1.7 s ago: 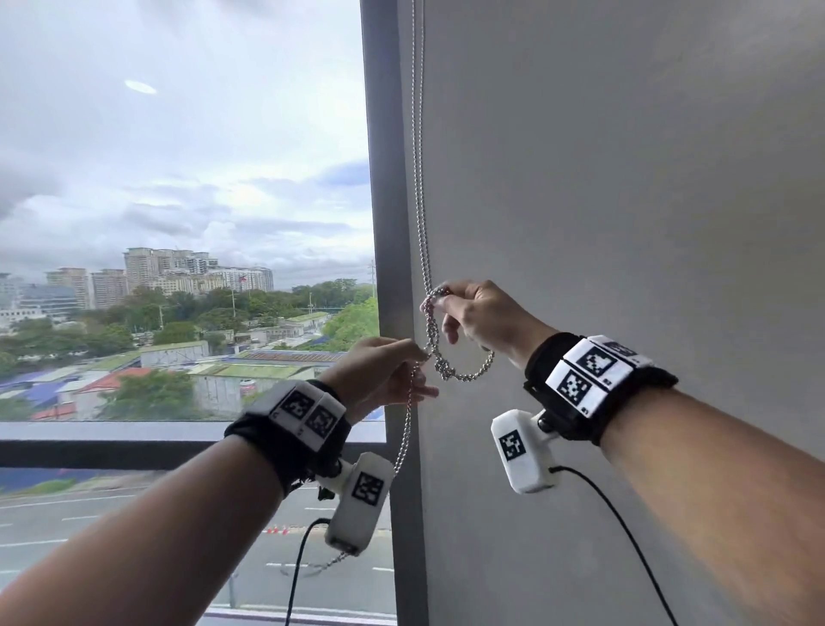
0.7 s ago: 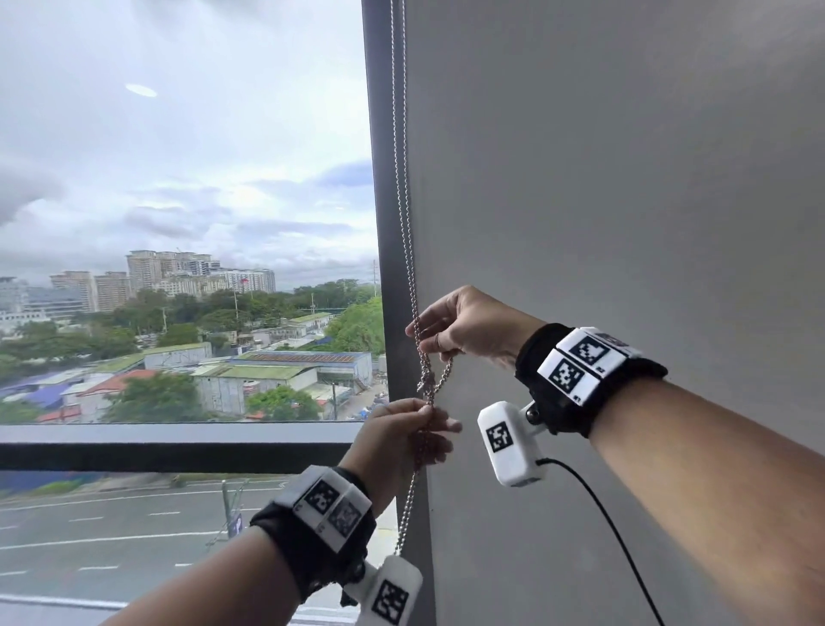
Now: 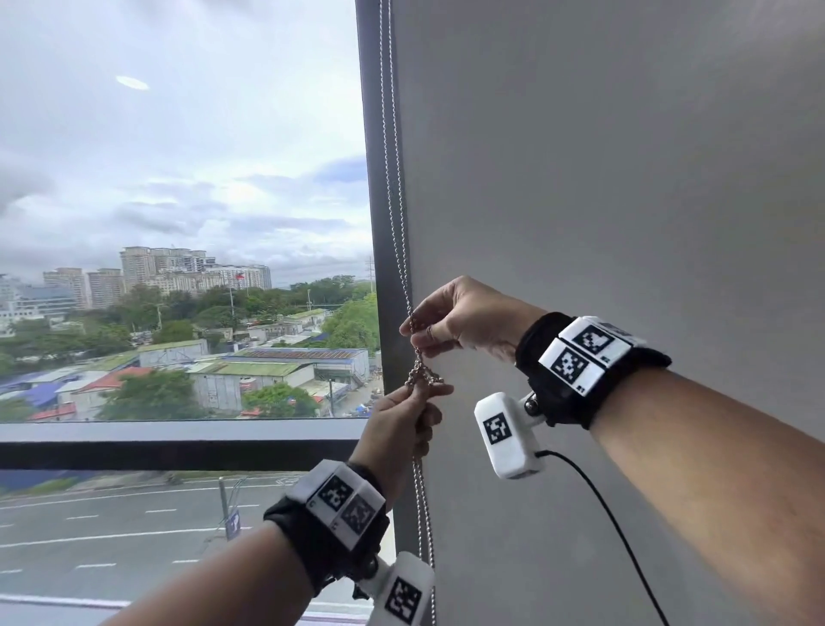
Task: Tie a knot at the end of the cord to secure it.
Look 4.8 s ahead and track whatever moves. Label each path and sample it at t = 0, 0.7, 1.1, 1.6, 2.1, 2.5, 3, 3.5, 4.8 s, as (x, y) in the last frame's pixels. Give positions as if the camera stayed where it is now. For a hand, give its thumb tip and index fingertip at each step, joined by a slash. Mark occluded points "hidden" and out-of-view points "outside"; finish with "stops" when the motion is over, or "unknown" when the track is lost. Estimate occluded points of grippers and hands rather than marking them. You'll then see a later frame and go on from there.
silver beaded blind cord: (420, 370) (419, 373) (419, 376) (426, 375) (414, 358) (426, 305) (418, 315) (440, 331) (444, 350)
left hand: (423, 381)/(450, 391) (428, 378)/(447, 386) (439, 375)/(437, 396) (426, 315)/(434, 323) (400, 318)/(426, 323) (429, 312)/(437, 319) (424, 297)/(421, 316) (420, 319)/(442, 311) (414, 327)/(400, 329)
right hand: (415, 343)/(409, 334) (414, 341)/(412, 339) (414, 360)/(410, 360) (408, 388)/(410, 389) (460, 321)/(461, 312) (408, 271)/(409, 289) (412, 277)/(410, 287) (418, 288)/(416, 287) (436, 339)/(418, 319)

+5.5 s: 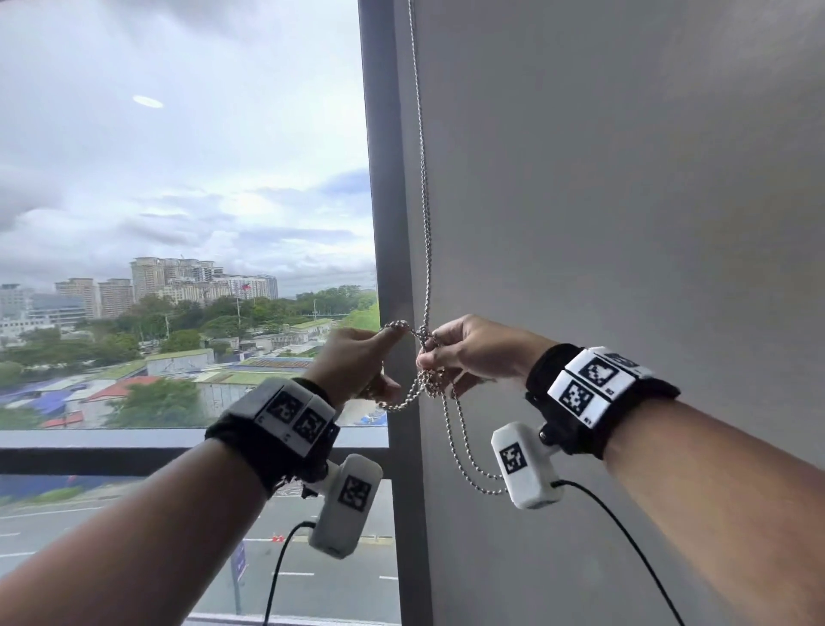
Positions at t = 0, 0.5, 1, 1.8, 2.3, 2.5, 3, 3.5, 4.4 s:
silver beaded blind cord: (427, 368) (448, 358) (442, 364) (440, 366) (442, 362) (437, 367) (420, 382) (398, 379) (422, 388)
left hand: (409, 328)/(386, 360) (411, 341)/(407, 359) (379, 343)/(377, 342) (408, 381)/(416, 384) (443, 363)/(451, 377) (439, 368)/(445, 385) (419, 393)/(445, 408) (400, 385)/(412, 423) (420, 427)/(430, 443)
right hand: (418, 362)/(420, 367) (443, 367)/(450, 374) (440, 361)/(443, 369) (436, 373)/(441, 376) (440, 354)/(443, 351) (423, 336)/(433, 345) (406, 353)/(413, 366) (386, 389)/(387, 379) (413, 357)/(411, 365)

